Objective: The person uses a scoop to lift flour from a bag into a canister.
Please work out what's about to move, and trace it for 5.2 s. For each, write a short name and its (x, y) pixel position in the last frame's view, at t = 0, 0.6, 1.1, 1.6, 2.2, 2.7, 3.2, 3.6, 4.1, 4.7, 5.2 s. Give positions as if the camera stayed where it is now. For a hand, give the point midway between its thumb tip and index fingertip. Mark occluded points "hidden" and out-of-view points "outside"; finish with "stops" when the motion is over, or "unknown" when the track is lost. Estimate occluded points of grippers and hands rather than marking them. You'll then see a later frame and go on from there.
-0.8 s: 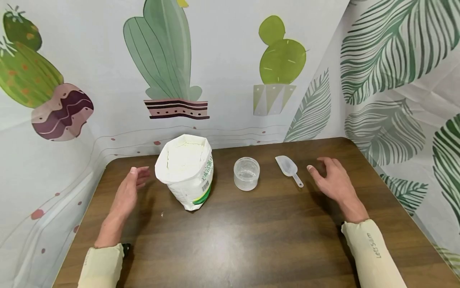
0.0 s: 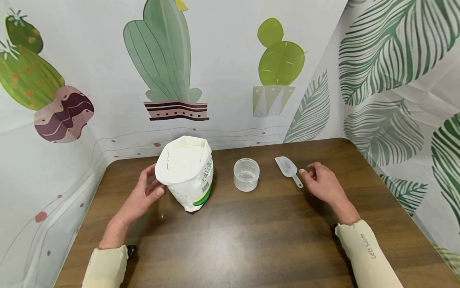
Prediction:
translucent plastic scoop: (288, 169) (288, 169) (288, 168) (288, 168) (288, 169) (288, 168) (289, 166) (292, 161) (290, 155) (281, 153) (273, 151)
left hand: (162, 177) (171, 180) (171, 177) (172, 177) (171, 177) (172, 177) (172, 177) (172, 177) (171, 177) (174, 176) (176, 176)
right hand: (307, 170) (303, 173) (300, 177) (299, 180) (300, 180) (301, 178) (303, 177) (306, 172) (306, 165) (299, 161) (293, 158)

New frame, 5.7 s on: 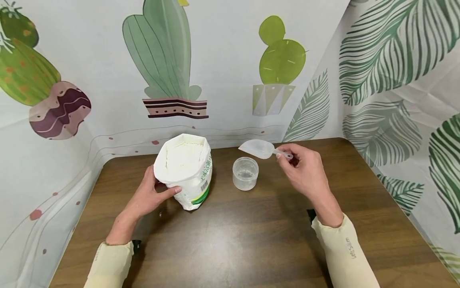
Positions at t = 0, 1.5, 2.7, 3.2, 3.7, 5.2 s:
translucent plastic scoop: (261, 150) (228, 152) (215, 152) (212, 152) (209, 152) (196, 155)
right hand: (280, 153) (246, 152) (230, 151) (225, 149) (220, 148) (206, 151)

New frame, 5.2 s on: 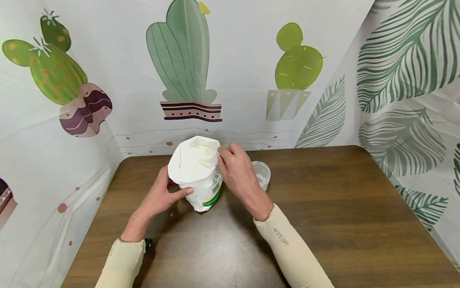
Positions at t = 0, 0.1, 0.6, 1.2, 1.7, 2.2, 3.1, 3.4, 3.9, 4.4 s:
right hand: (220, 153) (219, 154) (215, 155) (212, 157) (214, 155) (218, 152) (223, 150) (226, 149) stops

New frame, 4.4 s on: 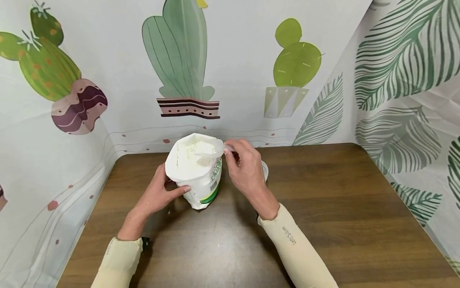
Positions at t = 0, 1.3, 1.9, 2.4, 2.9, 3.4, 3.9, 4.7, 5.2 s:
translucent plastic scoop: (213, 148) (220, 148) (227, 149) (234, 148) (242, 149) (251, 149) (262, 151) (275, 158) (276, 159)
right hand: (227, 147) (234, 148) (242, 148) (250, 148) (259, 149) (270, 150) (281, 152) (294, 159) (294, 160)

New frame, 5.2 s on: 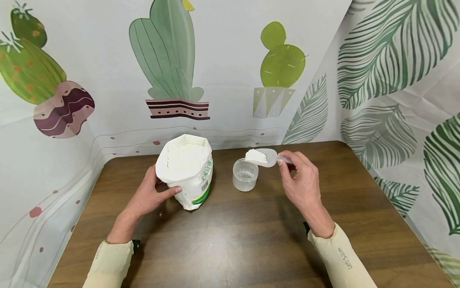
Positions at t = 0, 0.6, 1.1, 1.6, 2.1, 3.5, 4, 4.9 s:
translucent plastic scoop: (264, 158) (262, 160) (260, 163) (259, 164) (256, 165) stops
right hand: (282, 158) (278, 160) (275, 163) (273, 164) (270, 165) (261, 164) stops

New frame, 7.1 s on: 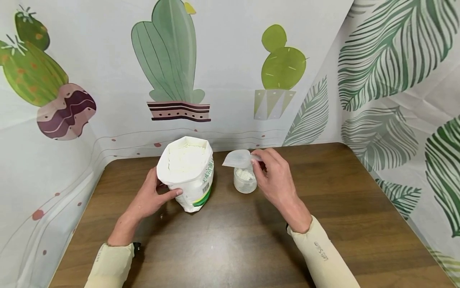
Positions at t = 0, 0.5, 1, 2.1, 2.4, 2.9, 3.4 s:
translucent plastic scoop: (240, 159) (235, 158) (230, 158) (220, 156) (217, 156) (212, 157) (205, 157)
right hand: (254, 158) (249, 157) (244, 158) (233, 155) (231, 154) (223, 153) (215, 153)

